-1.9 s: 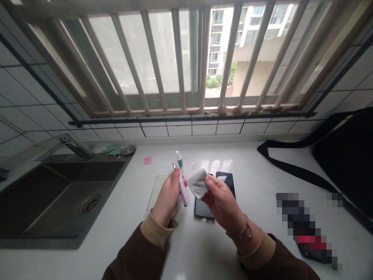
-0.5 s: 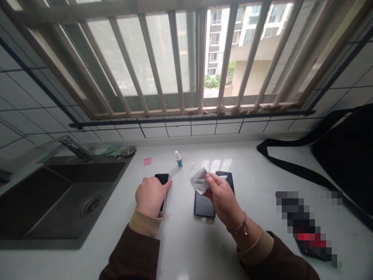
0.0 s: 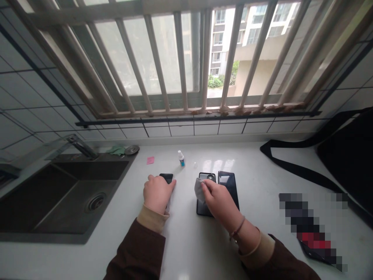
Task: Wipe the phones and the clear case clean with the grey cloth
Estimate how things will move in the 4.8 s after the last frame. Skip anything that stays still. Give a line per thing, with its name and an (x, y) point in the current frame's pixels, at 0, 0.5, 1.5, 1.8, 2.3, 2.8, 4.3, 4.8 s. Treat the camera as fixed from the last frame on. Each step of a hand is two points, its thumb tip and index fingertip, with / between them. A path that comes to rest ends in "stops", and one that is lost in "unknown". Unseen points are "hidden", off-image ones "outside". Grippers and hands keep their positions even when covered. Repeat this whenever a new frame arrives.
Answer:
pink phone with black screen: (164, 191) (164, 190) (157, 194) stops
grey cloth: (199, 190) (199, 190) (200, 187) (201, 183) (208, 176) (196, 177) (187, 195) (186, 198)
clear case with black rim: (206, 194) (206, 194) (200, 193) (195, 194) (188, 190) (192, 200) (178, 192) (166, 187)
left hand: (174, 180)/(162, 184) (175, 176)/(159, 177) (193, 182)/(194, 184) (195, 174)/(200, 175) (184, 171)/(196, 172) (193, 175)/(207, 174) (178, 169)/(192, 170) (162, 169)/(179, 168)
right hand: (202, 184)/(200, 191) (203, 186)/(202, 192) (203, 181)/(198, 186) (206, 178)/(199, 177) (212, 172)/(209, 174) (202, 187)/(190, 179) (194, 200)/(181, 201) (196, 200)/(183, 201)

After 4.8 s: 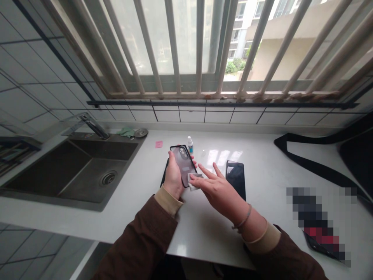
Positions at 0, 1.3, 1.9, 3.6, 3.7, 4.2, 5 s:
grey cloth: (194, 182) (195, 174) (206, 164) (192, 181) (191, 182) (194, 178) (203, 169)
clear case with black rim: (184, 166) (197, 172) (205, 182) hidden (185, 163) (197, 173) (199, 183)
left hand: (171, 152)/(188, 153) (188, 155)/(206, 160) (204, 161)/(210, 157) unknown
right hand: (204, 184)/(191, 185) (206, 183)/(190, 176) (215, 175)/(202, 161) (202, 190)/(186, 184) (201, 190)/(185, 185) (206, 184)/(187, 180) (213, 178)/(197, 167)

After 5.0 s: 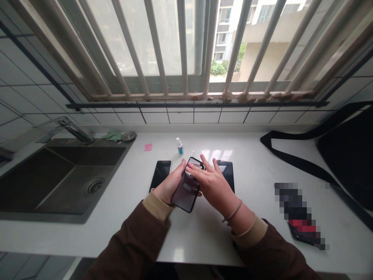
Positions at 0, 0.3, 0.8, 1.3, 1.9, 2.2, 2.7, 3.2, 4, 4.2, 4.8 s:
grey cloth: (192, 170) (193, 168) (184, 181) (192, 172) (195, 164) (199, 165) (192, 169) (196, 170) (200, 167) (202, 167) (193, 164)
clear case with black rim: (188, 185) (188, 187) (187, 184) (189, 187) (191, 188) (191, 183) (186, 175) (179, 170) (186, 184) stops
left hand: (188, 161)/(204, 170) (187, 161)/(204, 173) (187, 160)/(201, 165) (189, 161)/(205, 173) (190, 161)/(205, 179) (188, 160)/(202, 169) (180, 156)/(192, 158) (172, 151)/(184, 159) (189, 173)/(186, 167) (187, 165)/(189, 164) (189, 161)/(189, 166)
right hand: (202, 179)/(186, 170) (203, 176)/(189, 169) (195, 184)/(183, 186) (200, 179)/(187, 175) (204, 174)/(192, 165) (209, 174)/(196, 164) (204, 176)/(190, 174) (199, 169)/(193, 168) (204, 166)/(201, 164) (204, 165)/(202, 164) (205, 165)/(201, 161)

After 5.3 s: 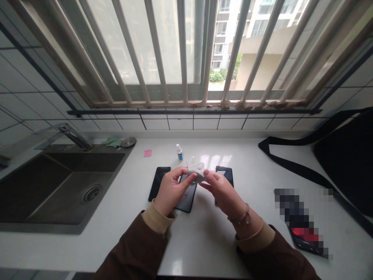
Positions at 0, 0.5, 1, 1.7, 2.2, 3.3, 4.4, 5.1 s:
grey cloth: (196, 172) (197, 176) (198, 177) (199, 177) (197, 178) (209, 172) (219, 172) (220, 170)
clear case with black rim: (186, 192) (186, 192) (186, 192) (186, 192) (186, 192) (188, 190) (188, 188) (186, 184)
black phone: (227, 177) (227, 177) (227, 177) (227, 177) (227, 177) (227, 177) (227, 177) (224, 190)
left hand: (196, 175)/(193, 178) (192, 171)/(192, 175) (193, 171)/(193, 174) (194, 172)/(192, 172) (192, 171)/(192, 173) (191, 173)/(188, 170) (196, 182)/(191, 178) (216, 206)/(208, 198)
right hand: (204, 171)/(194, 175) (202, 172)/(201, 177) (204, 170)/(205, 178) (202, 172)/(196, 173) (203, 169)/(196, 178) (210, 166)/(208, 173) (224, 167)/(223, 169) (224, 166)/(224, 168)

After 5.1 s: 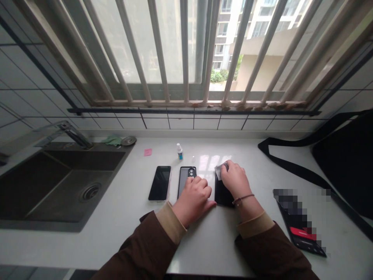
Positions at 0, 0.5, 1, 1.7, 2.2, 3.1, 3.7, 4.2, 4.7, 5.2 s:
grey cloth: (220, 170) (220, 168) (214, 168) (205, 165) (187, 182) (194, 167) (186, 182) (198, 166) (186, 180) (188, 177)
black phone: (224, 189) (223, 186) (213, 187) (202, 183) (187, 179) (197, 183) (188, 176) (197, 186) (179, 174) (180, 174)
left hand: (216, 205)/(208, 198) (215, 205)/(213, 193) (213, 184)/(217, 176) (198, 171)/(210, 170) (180, 165)/(197, 166) (190, 166)/(201, 162) (177, 164)/(195, 165) (191, 167)/(201, 164) (171, 165)/(187, 161) (174, 165)/(188, 164)
right hand: (224, 166)/(224, 168) (223, 163)/(222, 163) (217, 161)/(215, 164) (209, 169)/(203, 161) (184, 209)/(178, 179) (187, 192)/(189, 165) (182, 212)/(176, 181) (191, 183)/(194, 162) (188, 193)/(182, 178) (189, 190)/(184, 173)

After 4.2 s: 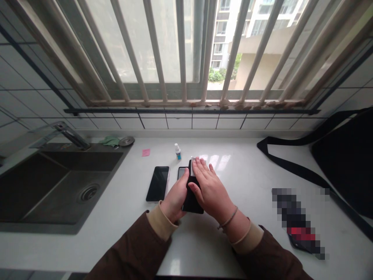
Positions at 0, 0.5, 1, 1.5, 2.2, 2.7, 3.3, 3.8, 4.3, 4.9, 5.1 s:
grey cloth: (196, 166) (183, 180) (185, 178) (194, 167) (203, 166) (195, 174) (187, 176) (186, 174) (185, 178) (190, 173) (190, 172)
black phone: (194, 187) (177, 175) (179, 175) (190, 180) (196, 197) (194, 202) (195, 188) (190, 179) (179, 166) (176, 168) (176, 168)
left hand: (189, 168)/(199, 164) (168, 165)/(185, 162) (171, 166)/(186, 164) (183, 167)/(197, 165) (195, 173)/(212, 194) (188, 171)/(212, 190) (187, 168)/(203, 171) (186, 170)/(192, 175) (179, 164)/(184, 163) (165, 161)/(179, 161) (164, 161)/(178, 163)
right hand: (189, 183)/(192, 162) (186, 194)/(179, 179) (187, 191)/(181, 174) (195, 179)/(193, 163) (206, 169)/(200, 166) (199, 177)/(193, 172) (191, 192)/(183, 186) (188, 201)/(179, 188) (191, 199)/(183, 198) (196, 189)/(186, 184) (194, 192)/(186, 183)

